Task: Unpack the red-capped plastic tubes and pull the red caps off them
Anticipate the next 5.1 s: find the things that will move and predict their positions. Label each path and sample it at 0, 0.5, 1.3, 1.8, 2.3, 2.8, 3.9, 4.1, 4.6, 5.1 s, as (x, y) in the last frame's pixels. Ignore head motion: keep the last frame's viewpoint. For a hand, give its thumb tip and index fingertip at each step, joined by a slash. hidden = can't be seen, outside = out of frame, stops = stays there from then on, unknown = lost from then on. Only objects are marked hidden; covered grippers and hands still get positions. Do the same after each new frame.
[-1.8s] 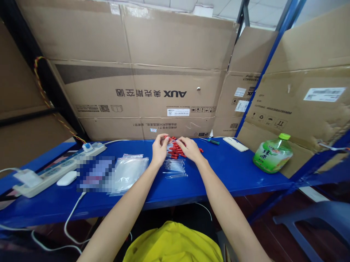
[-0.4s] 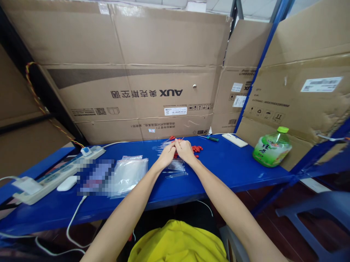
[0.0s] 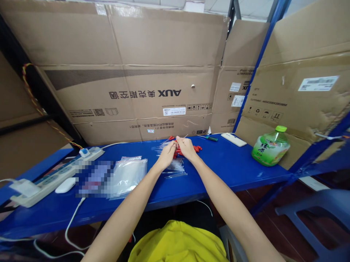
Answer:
right hand: (177, 136)/(178, 148) (175, 139)/(178, 150) (177, 138)/(177, 149) (179, 135)/(181, 145) (178, 136)/(181, 146) (177, 136)/(179, 145) (177, 141)/(177, 140) (178, 143)/(177, 141) (178, 150)/(178, 149) (178, 149)/(178, 148)

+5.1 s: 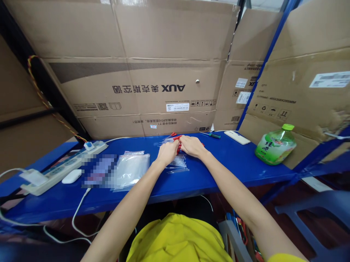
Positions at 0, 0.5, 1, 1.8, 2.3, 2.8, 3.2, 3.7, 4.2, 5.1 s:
clear plastic tube with red cap: hidden hidden hidden (177, 141) (180, 143) (137, 133) (171, 138) (168, 132) (169, 135) hidden
left hand: (178, 145)/(178, 147) (172, 138)/(174, 140) (174, 138)/(177, 140) (177, 144)/(176, 148) (180, 141)/(170, 152) (145, 123)/(145, 131) (177, 139)/(177, 140) (170, 130)/(169, 130) (171, 134)/(169, 134) (180, 147)/(179, 146)
right hand: (180, 145)/(181, 144) (191, 136)/(189, 137) (174, 146)/(174, 143) (179, 144)/(179, 145) (179, 145)/(183, 147) (201, 132)/(202, 136) (188, 138)/(187, 136) (175, 146)/(174, 145) (177, 153)/(178, 152) (190, 139)/(190, 138)

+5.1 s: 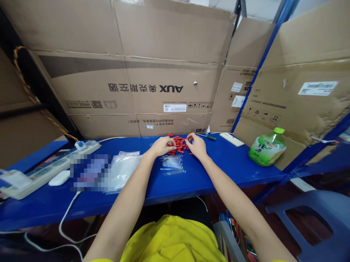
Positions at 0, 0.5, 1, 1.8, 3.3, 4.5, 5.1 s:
left hand: (177, 148)/(175, 147) (174, 152)/(174, 150) (170, 130)/(170, 128) (177, 143)/(176, 147) (167, 137)/(167, 136) (177, 144)/(175, 145) (173, 152)/(172, 151)
right hand: (186, 141)/(187, 140) (193, 139)/(195, 141) (191, 145)/(192, 144) (178, 145)/(179, 146) (172, 148)/(172, 148) (176, 147)/(178, 145) (201, 138)/(202, 138)

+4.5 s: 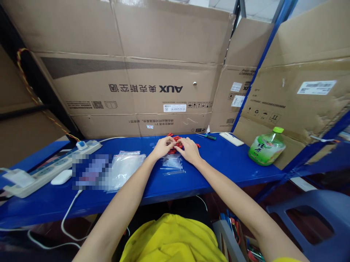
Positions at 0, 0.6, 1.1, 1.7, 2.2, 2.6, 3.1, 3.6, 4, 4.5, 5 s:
clear plastic tube with red cap: hidden hidden hidden hidden hidden hidden (176, 144) (176, 144) (147, 129) hidden hidden
left hand: (177, 143)/(175, 145) (172, 152)/(172, 151) (173, 153)/(174, 152) (169, 153)/(175, 154) (173, 144)/(177, 142) (173, 135)/(175, 131) (177, 145)/(175, 149) (175, 144)/(170, 150) (155, 130)/(154, 138) (174, 141)/(174, 144) (173, 142)/(169, 148)
right hand: (175, 146)/(177, 145) (201, 138)/(202, 138) (201, 142)/(201, 144) (202, 141)/(203, 140) (197, 137)/(197, 135) (178, 142)/(177, 140) (178, 146)/(180, 146) (179, 147)/(180, 148) (189, 141)/(190, 143) (179, 143)/(179, 142) (177, 147)/(180, 148)

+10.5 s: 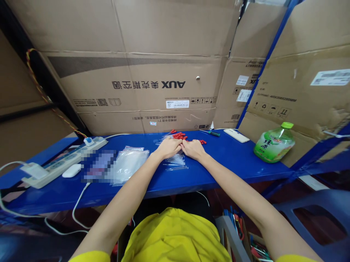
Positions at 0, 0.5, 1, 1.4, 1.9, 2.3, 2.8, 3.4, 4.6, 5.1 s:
clear plastic tube with red cap: hidden hidden hidden hidden hidden hidden (182, 139) (183, 137) (161, 128) (165, 133)
left hand: (181, 146)/(182, 146) (182, 145)/(182, 145) (183, 143)/(182, 142) (179, 141)/(181, 141) (180, 142)/(181, 142) (180, 143)/(182, 144) (178, 142)/(182, 142) (184, 136)/(182, 142) (162, 128)/(164, 127) (168, 133)/(167, 133)
right hand: (181, 145)/(184, 145) (182, 144)/(185, 145) (184, 141)/(185, 143) (184, 141)/(184, 141) (181, 142)/(184, 142) (181, 142)/(184, 143) (182, 141)/(185, 142) (185, 138)/(188, 142) (177, 141)/(176, 141) (175, 151)/(176, 151)

